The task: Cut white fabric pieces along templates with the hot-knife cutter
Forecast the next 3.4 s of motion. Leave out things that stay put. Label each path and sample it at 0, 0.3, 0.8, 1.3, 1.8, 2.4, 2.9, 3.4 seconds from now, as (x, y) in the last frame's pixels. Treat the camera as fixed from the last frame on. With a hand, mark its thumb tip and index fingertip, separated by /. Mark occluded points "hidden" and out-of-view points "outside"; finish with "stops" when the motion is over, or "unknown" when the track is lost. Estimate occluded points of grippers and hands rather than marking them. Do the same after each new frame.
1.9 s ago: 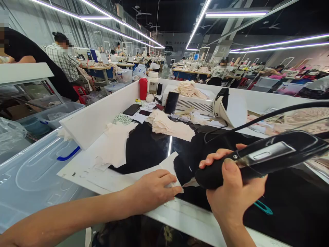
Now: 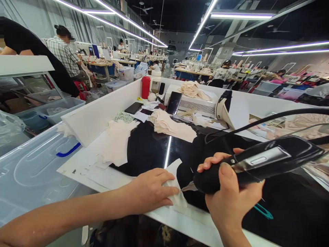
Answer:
black hot-knife cutter: (256, 163) (255, 159) (247, 157) (242, 150) (243, 157) (239, 157) (234, 151) (230, 147)
white fabric piece: (173, 185) (173, 184) (173, 185) (173, 184) (171, 203) (162, 201) (160, 199) (159, 198)
left hand: (173, 205)/(177, 192) (174, 207)/(178, 193) (174, 205)/(178, 192) (175, 206)/(179, 193) (176, 196)/(177, 188) (168, 189)/(174, 185) (167, 187)/(174, 184) (167, 187)/(174, 183)
right hand: (217, 159)/(238, 152) (220, 154)/(240, 148) (214, 152)/(233, 147) (213, 148)/(230, 143) (212, 154)/(229, 148) (210, 154)/(227, 147) (207, 149)/(219, 148) (204, 145)/(217, 146)

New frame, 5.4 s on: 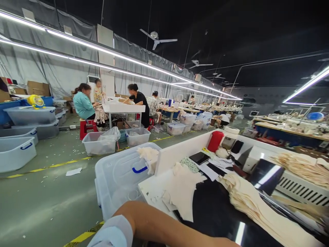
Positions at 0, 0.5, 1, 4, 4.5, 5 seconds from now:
white fabric piece: hidden hidden outside (248, 244) (271, 214) (260, 208)

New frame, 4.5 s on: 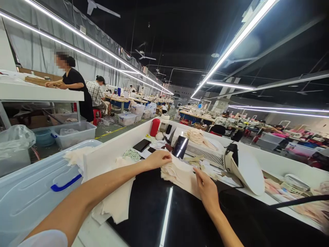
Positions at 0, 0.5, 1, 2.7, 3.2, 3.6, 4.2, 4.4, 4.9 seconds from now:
white fabric piece: hidden hidden hidden (147, 195) outside outside outside outside outside
left hand: (171, 161)/(171, 163) (169, 169)/(170, 169) (177, 162)/(179, 164) (149, 176)/(144, 177) (181, 232)/(161, 233) outside outside outside outside
right hand: (197, 174)/(192, 168) (195, 184)/(188, 177) (194, 190)/(184, 175) outside/(164, 237) outside outside outside outside outside

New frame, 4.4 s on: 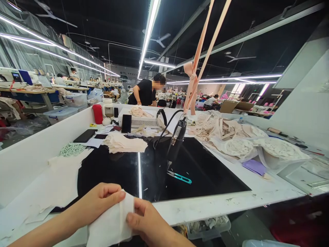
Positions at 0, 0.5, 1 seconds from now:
left hand: (129, 197)/(111, 204) (112, 215)/(98, 218) (91, 212)/(80, 221)
right hand: (128, 222)/(115, 211) (133, 198)/(135, 200) (132, 202)/(137, 203)

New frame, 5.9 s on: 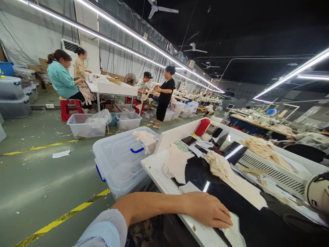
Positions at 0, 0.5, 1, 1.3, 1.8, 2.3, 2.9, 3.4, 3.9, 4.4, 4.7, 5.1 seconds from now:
white fabric piece: (218, 218) (213, 212) (218, 225) (216, 223) (213, 224) (214, 228) (216, 229) stops
left hand: (230, 229)/(232, 226) (230, 230)/(232, 225) (227, 226)/(231, 227) (229, 230)/(235, 233) (234, 224)/(232, 218) (230, 223)/(232, 219) (230, 221)/(231, 220) (229, 221)/(232, 216) (231, 226)/(232, 226) (232, 231)/(231, 235) (226, 226)/(230, 236) (226, 228)/(231, 234)

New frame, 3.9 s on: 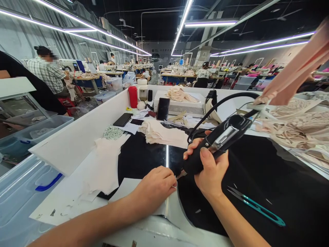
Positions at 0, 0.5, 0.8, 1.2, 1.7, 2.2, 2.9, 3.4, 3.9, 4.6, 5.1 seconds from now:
black hot-knife cutter: (217, 143) (217, 143) (217, 143) (216, 142) (217, 142) (216, 142) (214, 143) (216, 141) (213, 142) (207, 144) (208, 144)
left hand: (173, 188)/(173, 189) (173, 196)/(174, 199) (169, 195)/(174, 201) (170, 195)/(174, 197) (170, 193)/(174, 194) (170, 195)/(173, 195) (170, 195)/(174, 194) (170, 197)/(175, 191) (170, 195)/(174, 194) unknown
right hand: (200, 147)/(206, 137) (199, 146)/(205, 137) (199, 147)/(206, 136) (198, 145)/(206, 136) (197, 145)/(205, 135) (198, 146)/(207, 134) (196, 146)/(204, 136) (197, 145)/(206, 136) (194, 145)/(203, 137) (189, 147)/(197, 139) (189, 148)/(197, 139)

